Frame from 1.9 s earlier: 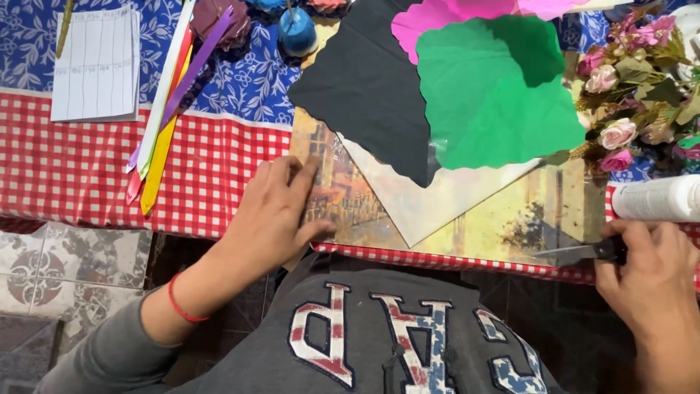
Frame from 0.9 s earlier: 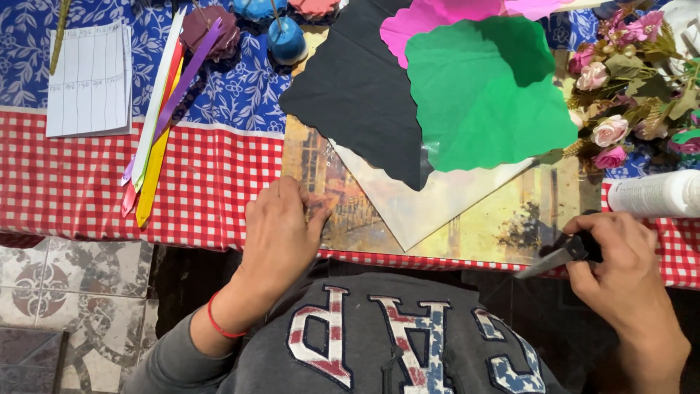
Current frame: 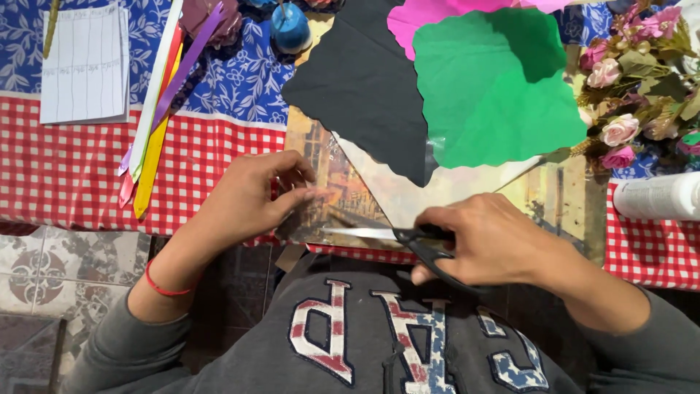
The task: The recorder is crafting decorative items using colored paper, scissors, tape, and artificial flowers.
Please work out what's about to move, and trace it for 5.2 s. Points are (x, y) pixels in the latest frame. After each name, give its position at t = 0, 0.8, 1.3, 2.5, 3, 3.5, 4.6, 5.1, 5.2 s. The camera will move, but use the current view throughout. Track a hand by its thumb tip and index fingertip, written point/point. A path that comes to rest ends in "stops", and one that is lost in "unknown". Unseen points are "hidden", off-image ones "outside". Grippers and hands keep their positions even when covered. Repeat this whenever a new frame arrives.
black-handled scissors: (407, 236) (386, 220) (561, 216) (548, 209) stops
piece of clear tape: (320, 210) (311, 191) (432, 132) (463, 106) (441, 58) (429, 56) stops
left hand: (316, 195)/(307, 180) (317, 174)/(315, 148) (425, 147)/(439, 86) (458, 114)/(455, 60) (444, 126)/(445, 103) (440, 130)/(440, 107) (435, 125)/(442, 110) stops
right hand: (412, 287)/(419, 238) (399, 255)/(396, 209) (595, 239)/(589, 192) (471, 89)/(481, 38) (443, 36)/outside (434, 31)/outside (422, 42)/outside (421, 40)/(454, 17) (421, 37)/(457, 15)

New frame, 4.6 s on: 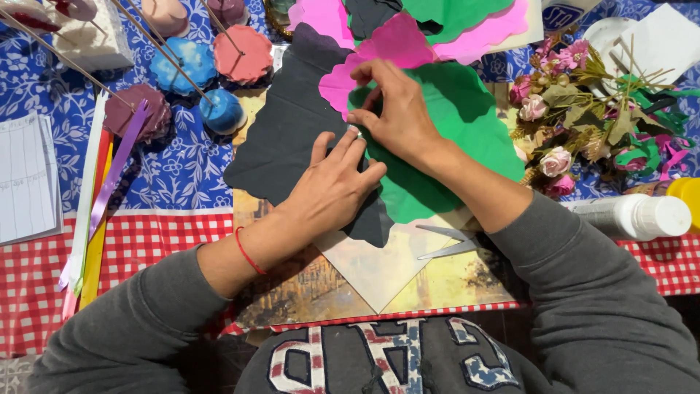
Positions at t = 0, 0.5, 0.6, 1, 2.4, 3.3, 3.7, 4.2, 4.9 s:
black-handled scissors: (479, 242) (479, 242) (479, 242) (479, 242) (509, 256) (468, 274) stops
roll of clear tape: (258, 337) (258, 337) (258, 337) (258, 337) (258, 337) (258, 337) (240, 343) (233, 346) (216, 370)
piece of clear tape: (354, 131) (354, 131) (354, 128) hidden (331, 150) stops
left hand: (372, 184)/(375, 170) (372, 186)/(373, 173) (373, 185)/(373, 173) (374, 186)/(372, 156) (223, 280)/(218, 265) (266, 336)/(242, 322) (271, 332)/(252, 327) (259, 334)/(239, 299) (252, 301)/(266, 315)
right hand: (348, 116)/(358, 78) (348, 113)/(372, 92) (348, 110)/(374, 90) (365, 73)/(374, 82) (512, 258)/(512, 238) (393, 322)/(383, 308) (304, 336)/(291, 322) (281, 307)/(267, 311) (288, 280)/(269, 303)

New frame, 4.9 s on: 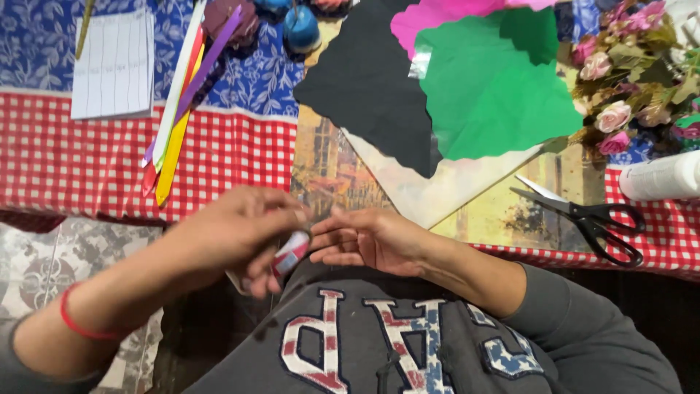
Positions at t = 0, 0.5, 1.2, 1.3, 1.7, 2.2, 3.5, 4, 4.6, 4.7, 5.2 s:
black-handled scissors: (577, 212) (577, 212) (577, 212) (577, 212) (577, 212) (577, 212) (574, 228) (461, 270) (388, 213) (387, 216) (349, 208)
roll of clear tape: (273, 263) (290, 248) (299, 251) (294, 245) (296, 264) (295, 253) hidden hidden hidden hidden hidden
piece of clear tape: hidden (330, 209) (317, 152) (316, 147) (305, 162) (304, 158) (320, 162) (311, 167) stops
left hand: (304, 216)/(313, 235) (318, 237)/(319, 227) (306, 231)/(311, 241) (306, 226)/(304, 241) (304, 214)/(299, 237) (297, 223)/(288, 229) (313, 145)/(308, 141) (311, 146)/(308, 143) (304, 155)/(301, 151) stops
right hand: (337, 208)/(313, 229) (339, 183)/(340, 186) (317, 122)/(324, 127) (317, 120)/(325, 123) (300, 144)/(319, 122) (305, 127)/(311, 121) (572, 246)/(584, 213) (479, 278)/(451, 249) (414, 245)/(397, 214) (408, 254)/(397, 217) (360, 251)/(367, 222)

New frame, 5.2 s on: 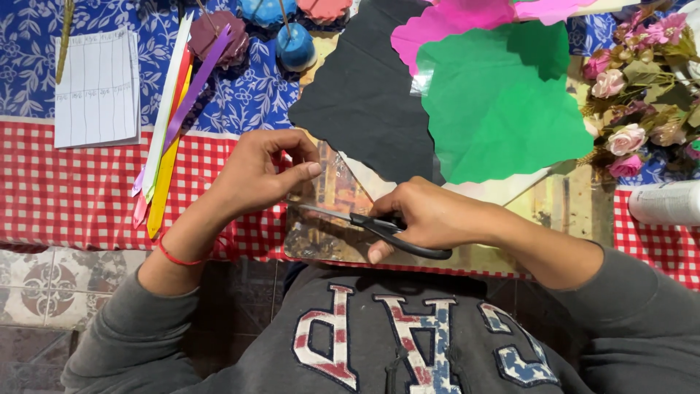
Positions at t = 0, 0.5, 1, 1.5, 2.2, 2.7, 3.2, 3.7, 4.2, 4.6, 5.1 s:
black-handled scissors: (365, 222) (517, 250) (561, 233) (590, 243) stops
piece of clear tape: (319, 184) (346, 188) (421, 201) (433, 205) (450, 209) (442, 203) (443, 197) (444, 201) (477, 202) (595, 184) (645, 206)
black scalloped paper sheet: (364, 98) (364, 98) (364, 98) (364, 98) (364, 98) (364, 98) (364, 98) (364, 98) (364, 98) (388, 122) (395, 128)
green scalloped paper sheet: (501, 104) (501, 104) (501, 104) (501, 104) (501, 104) (501, 104) (501, 104) (501, 104) (501, 104) (510, 110) (523, 120)
pink scalloped paper sheet: (446, 22) (446, 22) (446, 22) (446, 22) (446, 22) (446, 22) (446, 22) (446, 22) (446, 22) (503, 1) (499, 34)
left hand: (315, 168)/(312, 164) (342, 182)/(338, 167) (424, 199)/(421, 182) (441, 180)/(451, 206) (438, 200)/(442, 201) (419, 225)/(444, 192) (435, 231)/(442, 196) (438, 213)/(438, 206) (469, 188)/(466, 195) (512, 35)/outside (497, 39)/(509, 17)
right hand: (374, 264)/(379, 233) (535, 277)/(519, 234) (605, 262)/(601, 209) (498, 245)/(503, 233) (464, 222)/(479, 204) (453, 207)/(457, 199) (451, 199)/(436, 182) (454, 201)/(451, 171) (489, 206)/(489, 200) (615, 187)/(619, 181) (666, 204)/(671, 198)

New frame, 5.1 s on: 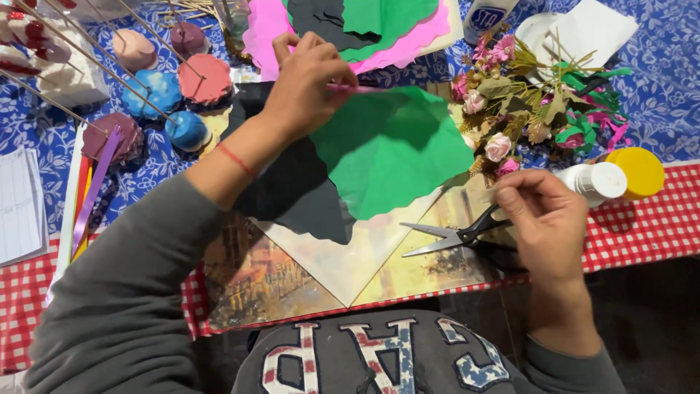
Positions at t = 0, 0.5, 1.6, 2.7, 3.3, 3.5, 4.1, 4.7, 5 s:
piece of clear tape: (490, 195) (478, 157) (453, 181) (480, 147) (410, 124) (383, 144) (372, 146) (367, 144) (363, 136)
black scalloped paper sheet: (290, 181) (292, 195) (282, 193) (281, 201) (236, 165) (229, 165) (218, 162) stops
green scalloped paper sheet: (392, 150) (393, 163) (384, 162) (391, 178) (397, 198) (396, 200) (392, 198) (393, 194) (394, 189)
pink scalloped paper sheet: (355, 89) (352, 111) (363, 103) (371, 134) (334, 177) (333, 172) (323, 163) (319, 154) (316, 155)
left hand: (350, 94)/(349, 79) (335, 113)/(343, 86) (347, 131)/(368, 69) (343, 138)/(355, 130) (330, 186)/(337, 178) (332, 185)/(341, 177) (336, 183)/(347, 169) (335, 179)/(341, 165) (331, 181)/(338, 168)
right hand: (502, 190)/(504, 184) (494, 152)/(501, 152) (467, 177)/(465, 170) (497, 141)/(501, 130) (417, 134)/(418, 122) (385, 140)/(384, 108) (372, 141)/(377, 120) (368, 141)/(372, 131) (364, 129)/(367, 122)

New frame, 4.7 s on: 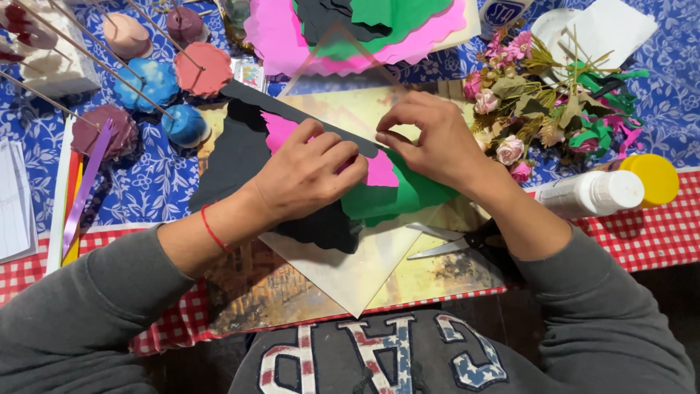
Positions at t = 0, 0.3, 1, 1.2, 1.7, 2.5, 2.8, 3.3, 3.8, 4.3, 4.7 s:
piece of clear tape: (381, 142) (376, 133) (368, 131) (367, 131) (368, 136) hidden hidden hidden hidden hidden hidden
black scalloped paper sheet: (241, 159) (239, 158) (230, 158) (230, 158) (228, 163) (287, 203) (293, 197) (263, 163) stops
green scalloped paper sheet: (407, 193) (407, 188) (407, 187) (407, 187) (404, 187) (392, 168) (392, 140) (390, 135) stops
pink scalloped paper sheet: (334, 151) (331, 152) (331, 153) (332, 153) (331, 154) (375, 107) (363, 65) (327, 64) stops
left hand: (349, 176)/(356, 163) (345, 179)/(353, 165) (347, 180)/(355, 167) (347, 180)/(354, 166) (345, 179)/(350, 167) (348, 109)/(366, 90) (362, 88)/(371, 52) (366, 186)/(370, 127) (351, 120)/(353, 76) (350, 148)/(346, 100) (350, 149)/(343, 95)
right hand: (381, 139)/(386, 129) (377, 127)/(380, 120) (368, 125)/(381, 119) (369, 124)/(379, 119) (367, 125)/(368, 120) (444, 115)/(441, 116) (402, 177)/(400, 164) (370, 198)/(377, 123) (398, 129)/(386, 99) (367, 157)/(364, 108) (351, 151)/(355, 94)

